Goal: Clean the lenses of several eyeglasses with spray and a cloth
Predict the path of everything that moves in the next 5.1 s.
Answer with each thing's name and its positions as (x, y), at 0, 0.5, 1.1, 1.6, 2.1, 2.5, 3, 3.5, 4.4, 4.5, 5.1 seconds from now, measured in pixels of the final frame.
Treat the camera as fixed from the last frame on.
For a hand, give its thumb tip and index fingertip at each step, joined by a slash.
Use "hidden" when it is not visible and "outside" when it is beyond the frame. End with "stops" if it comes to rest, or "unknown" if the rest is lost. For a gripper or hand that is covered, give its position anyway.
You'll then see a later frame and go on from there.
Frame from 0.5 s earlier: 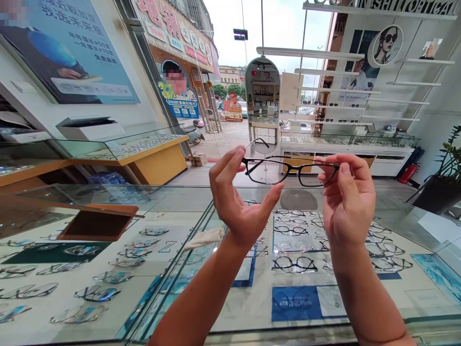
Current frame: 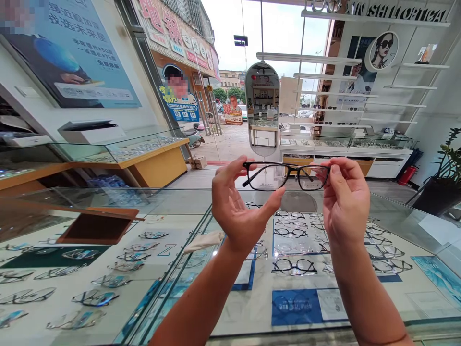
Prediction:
black-framed eyeglasses: (290, 175) (286, 175) (289, 176) (304, 172) (301, 164) (262, 202) (242, 256) (234, 276) (242, 275) stops
left hand: (287, 189)/(247, 159) (281, 185)/(242, 157) (280, 185)/(249, 159) (277, 176)/(286, 179) (283, 173)/(291, 185) (213, 223)/(211, 227) (218, 232)/(217, 238) (213, 232)/(212, 238) (215, 236)/(213, 239) (217, 234)/(216, 238) (250, 236)/(250, 238)
right hand: (331, 164)/(329, 161) (333, 164)/(326, 162) (294, 186)/(291, 175) (297, 187)/(298, 183) (302, 182)/(304, 182) (272, 207)/(274, 209) (247, 248)/(247, 248) (247, 273)/(244, 278) (253, 246)/(254, 249) (252, 245)/(253, 250) (249, 250)/(250, 255)

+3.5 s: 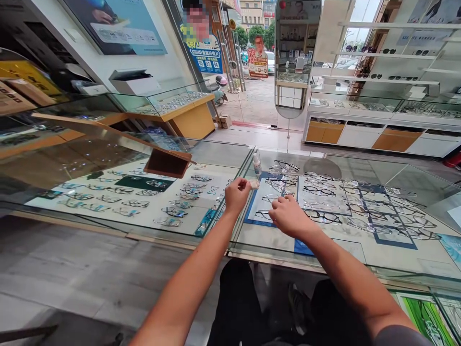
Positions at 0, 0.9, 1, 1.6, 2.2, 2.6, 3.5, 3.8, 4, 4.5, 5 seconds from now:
clear-framed eyeglasses: hidden (276, 198) (276, 198) (276, 198) (283, 187) (288, 173) (321, 148) hidden hidden (411, 109) (401, 115)
left hand: (248, 182)/(247, 186) (249, 185)/(248, 187) (251, 184)/(250, 187) (277, 190)/(277, 192) (280, 186)/(278, 187) (267, 164)/(262, 172) (303, 159)/(294, 161) (328, 147)/(322, 152) (329, 145)/(321, 151) (292, 121)/(294, 123) (296, 116)/(287, 114)
right hand: (276, 216)/(273, 219) (281, 198)/(281, 201) (280, 197)/(280, 201) (278, 201)/(278, 204) (280, 200)/(279, 205) (289, 181)/(288, 183) (302, 157)/(300, 160) (339, 145)/(336, 150) (347, 145)/(342, 153) (356, 145)/(354, 159) (359, 141)/(351, 152)

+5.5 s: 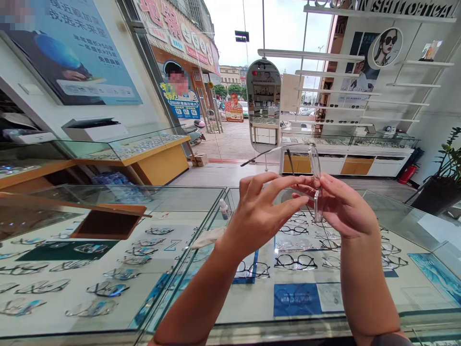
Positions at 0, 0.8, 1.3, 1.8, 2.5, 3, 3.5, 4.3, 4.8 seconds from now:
clear-framed eyeglasses: (315, 182) (329, 169) (332, 167) (332, 168) (333, 168) (334, 169) (336, 169) (312, 179) (309, 181)
small white spray bottle: (224, 209) (224, 209) (224, 209) (224, 209) (224, 209) (221, 208) (257, 190) (250, 193) (253, 194)
left hand: (298, 203)/(307, 199) (279, 196)/(276, 190) (219, 196)/(217, 198) (220, 194)/(216, 198) (225, 199)/(216, 198) (233, 205)/(225, 203) (270, 189)/(259, 191) (277, 205)/(271, 207) (280, 210)/(276, 210)
right hand: (319, 178)/(316, 185) (334, 167)/(329, 169) (335, 170)/(331, 171) (334, 168)/(332, 172) (337, 167)/(334, 173) (338, 167)/(335, 173) (342, 166)/(338, 173) (310, 174)/(313, 181) (308, 180)/(313, 184)

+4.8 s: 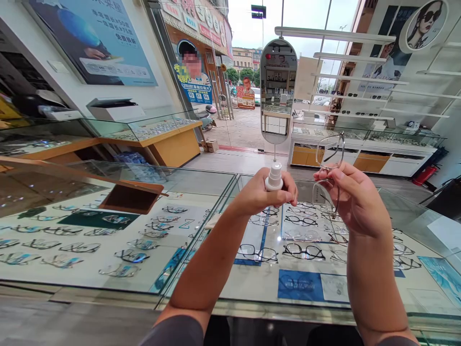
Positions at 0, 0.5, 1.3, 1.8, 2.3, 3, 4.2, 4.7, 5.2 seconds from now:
clear-framed eyeglasses: (328, 173) (311, 177) (308, 172) (315, 170) (314, 170) (320, 169) (343, 168) (317, 169) (323, 162)
small white spray bottle: (274, 180) (268, 181) (281, 181) (255, 161) (247, 173) (239, 186) stops
beige cleaning cloth: (228, 222) (228, 222) (228, 222) (228, 222) (228, 222) (228, 222) (302, 182) (305, 183) (319, 179)
left hand: (295, 200)/(290, 200) (259, 146)/(269, 191) (293, 169)/(278, 193) (259, 155)/(259, 165) unknown
right hand: (331, 170)/(333, 176) (305, 175)/(311, 183) (303, 168)/(307, 176) (312, 162)/(315, 172) (310, 164)/(315, 173) (319, 160)/(322, 170) (346, 162)/(345, 169) (315, 163)/(317, 172) (320, 161)/(323, 171)

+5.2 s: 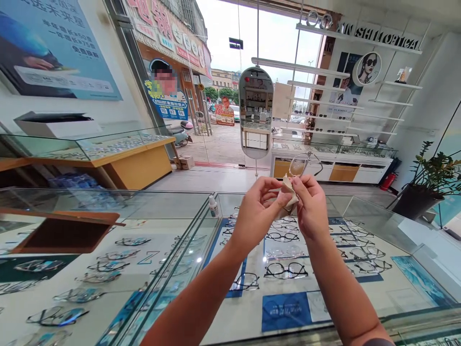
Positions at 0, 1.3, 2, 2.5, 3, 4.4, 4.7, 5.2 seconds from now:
beige cleaning cloth: (288, 195) (289, 194) (288, 196) (289, 201) (284, 201) (277, 197) stops
left hand: (295, 192)/(281, 189) (296, 195)/(282, 194) (293, 198)/(295, 193) (301, 207)/(299, 193) (291, 193)/(292, 188) (291, 199)/(285, 196) (289, 196)/(285, 193) (288, 200)/(283, 200)
right hand: (293, 176)/(298, 185) (297, 176)/(299, 184) (294, 178)/(296, 186) (297, 179)/(297, 187) (293, 181)/(291, 192) (282, 187)/(285, 200) (283, 188)/(282, 198) (283, 192)/(282, 203)

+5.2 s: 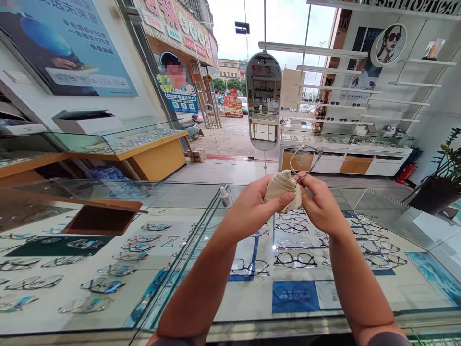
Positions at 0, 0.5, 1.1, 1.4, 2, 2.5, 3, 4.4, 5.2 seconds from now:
clear-framed eyeglasses: (299, 172) (300, 171) (300, 169) (298, 169) (297, 169) (286, 163) (295, 167) (287, 178) (283, 180)
beige cleaning cloth: (283, 189) (286, 188) (285, 185) (281, 185) (279, 184) (275, 177) (283, 182) (282, 175) (280, 178)
left hand: (298, 192)/(293, 192) (297, 178)/(291, 188) (301, 188)/(293, 182) (298, 187)/(289, 186) (296, 187)/(284, 190) (287, 176)/(283, 175) (294, 185)/(290, 177) (287, 175)/(290, 174) (297, 182)/(288, 178)
right hand: (292, 184)/(291, 195) (295, 183)/(292, 196) (295, 181)/(293, 190) (292, 185)/(289, 185) (293, 186)/(289, 188) (292, 189)/(296, 195) (304, 183)/(309, 189) (279, 190)/(288, 201) (276, 198)/(281, 190)

